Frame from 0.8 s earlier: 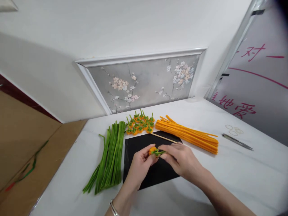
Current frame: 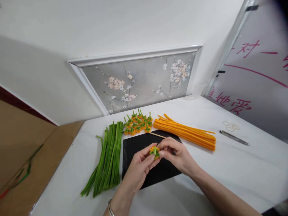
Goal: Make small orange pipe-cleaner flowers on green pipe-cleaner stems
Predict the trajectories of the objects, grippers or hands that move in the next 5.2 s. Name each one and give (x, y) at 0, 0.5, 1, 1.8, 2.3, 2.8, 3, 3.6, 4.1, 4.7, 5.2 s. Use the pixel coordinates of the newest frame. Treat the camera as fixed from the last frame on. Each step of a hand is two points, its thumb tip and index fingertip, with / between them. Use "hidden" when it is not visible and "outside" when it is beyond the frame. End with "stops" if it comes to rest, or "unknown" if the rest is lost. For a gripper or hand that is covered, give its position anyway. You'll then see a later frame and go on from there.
orange pipe-cleaner flower with green stem: (155, 152) (155, 155) (155, 152) (156, 154) (153, 155) (144, 146) (141, 136) (143, 131) (143, 131) (143, 131) hidden
left hand: (157, 154)/(158, 144) (155, 151)/(157, 145) (159, 157)/(158, 144) (155, 152)/(158, 146) (153, 152)/(156, 145) (142, 149)/(143, 142) (136, 147)/(134, 141) (139, 145)/(138, 141) (141, 145)/(143, 142) (143, 146)/(145, 144) (138, 145)/(137, 137)
right hand: (159, 151)/(158, 149) (158, 153)/(151, 151) (161, 153)/(157, 150) (160, 154)/(157, 144) (156, 150)/(155, 153) (143, 141)/(145, 144) (141, 131)/(142, 133) (156, 126)/(155, 127) (168, 151)/(164, 151) (156, 142)/(151, 142) (142, 130)/(148, 135)

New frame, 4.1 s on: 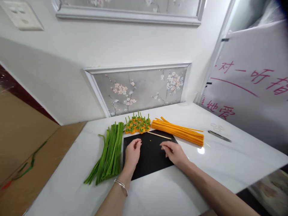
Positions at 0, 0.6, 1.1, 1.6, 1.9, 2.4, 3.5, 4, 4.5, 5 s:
orange pipe-cleaner flower with green stem: hidden hidden (143, 134) (151, 141) (149, 139) (150, 141) (150, 143) (150, 142) (150, 141) (146, 140)
left hand: (139, 141)/(141, 140) (141, 143)/(144, 141) (137, 141)/(136, 134) (150, 142)/(148, 139) (148, 140)/(146, 138) (149, 141)/(149, 140) (151, 140)/(150, 144) (148, 139)/(149, 140) (147, 137)/(149, 139) (143, 141)/(143, 140)
right hand: (164, 146)/(160, 146) (153, 138)/(149, 138) (141, 127)/(146, 132) (154, 132)/(156, 133) (151, 141)/(151, 137) (152, 142)/(150, 142) (151, 142)/(150, 142) (151, 139)/(149, 138) (153, 137)/(150, 136) (154, 139)/(151, 140)

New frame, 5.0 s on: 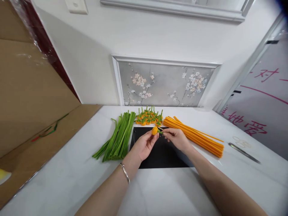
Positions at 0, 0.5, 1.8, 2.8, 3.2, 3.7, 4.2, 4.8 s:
orange pipe-cleaner flower with green stem: (156, 131) (156, 121) hidden hidden hidden hidden hidden hidden
orange pipe cleaner: hidden hidden hidden hidden (170, 122) (158, 159) (148, 166) (156, 171)
orange pipe cleaner: hidden hidden hidden hidden (180, 125) (170, 132) (173, 132) (187, 145)
left hand: (153, 131)/(154, 130) (155, 138)/(155, 135) (156, 136)/(156, 132) (156, 136)/(157, 133) (155, 130)/(156, 128) (156, 124)/(156, 124) (156, 124)/(155, 131) (171, 134)/(168, 142)
right hand: (164, 132)/(161, 133) (156, 119)/(155, 122) (187, 127)/(184, 127) (190, 126)/(188, 127) (181, 127)/(179, 131) (173, 136)/(168, 137) (179, 134)/(173, 131) (168, 139)/(166, 132)

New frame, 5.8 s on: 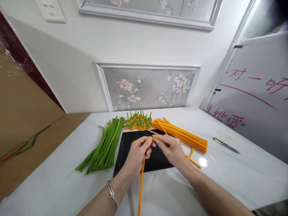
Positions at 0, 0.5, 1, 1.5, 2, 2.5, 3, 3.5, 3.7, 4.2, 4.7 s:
orange pipe cleaner: (142, 177) (140, 178) (133, 178) (130, 182) (128, 184) (128, 184) (128, 184) (135, 184) (131, 184) (157, 148) (133, 181)
orange pipe cleaner: (176, 147) (185, 152) (171, 149) (193, 152) (193, 153) (157, 141) (184, 140) (187, 143) (185, 139) (200, 160) (187, 140)
left hand: (154, 138)/(154, 144) (151, 138)/(152, 145) (155, 140)/(154, 146) (154, 144)/(155, 154) (151, 145)/(152, 154) (154, 142)/(152, 152) (156, 145)/(154, 154) (154, 143)/(152, 151) (155, 146)/(157, 150) (155, 149)/(158, 148) (154, 138)/(158, 151)
right hand: (156, 140)/(152, 138) (160, 141)/(150, 140) (158, 142)/(152, 136) (160, 145)/(149, 140) (160, 142)/(155, 143) (161, 141)/(155, 139) (162, 143)/(157, 146) (162, 143)/(155, 138) (162, 142)/(158, 144) (160, 147)/(163, 152) (161, 142)/(157, 145)

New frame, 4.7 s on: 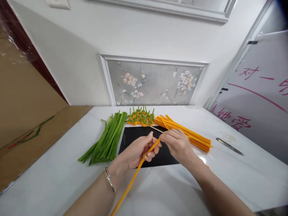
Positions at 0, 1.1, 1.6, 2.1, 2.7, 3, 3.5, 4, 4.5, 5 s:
orange pipe cleaner: (135, 175) (154, 141) (132, 176) (156, 144) (127, 171) (157, 145) (155, 143) stops
orange pipe cleaner: (191, 138) (193, 137) (192, 134) (193, 134) (192, 140) (193, 142) (194, 150) (191, 132) (192, 149) (195, 150)
left hand: (157, 134)/(160, 147) (156, 141)/(158, 142) (160, 139)/(159, 150) (156, 144)/(159, 149) (159, 151)/(160, 140) (155, 144)/(157, 147) (153, 142)/(153, 145) (153, 142)/(152, 147) (155, 143)/(157, 142) (154, 145)/(157, 140)
right hand: (163, 138)/(159, 141) (162, 138)/(161, 142) (166, 137)/(160, 140) (166, 140)/(165, 146) (166, 142)/(166, 148) (165, 143)/(165, 149) (162, 143)/(158, 143) (163, 141)/(161, 146) (163, 140)/(162, 146) (166, 139)/(165, 144)

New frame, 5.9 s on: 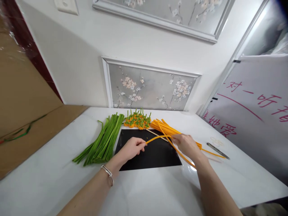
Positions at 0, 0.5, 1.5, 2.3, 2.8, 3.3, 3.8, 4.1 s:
orange pipe cleaner: (158, 137) (166, 143) (159, 140) (167, 138) (166, 140) (165, 141) (159, 147) (162, 146)
orange pipe cleaner: (207, 151) (215, 158) (236, 173) (237, 173) (242, 174) (234, 172) (224, 165) (230, 167)
thin wooden stick: (158, 136) (158, 136) (158, 136) (159, 133) (158, 136) (157, 149) (161, 152) (166, 155)
left hand: (147, 144)/(147, 149) (143, 142)/(142, 148) (144, 143)/(143, 146) (143, 141)/(143, 145) (142, 135)/(143, 134) (146, 146)/(148, 149) (154, 144)/(152, 157) (157, 145)/(155, 160)

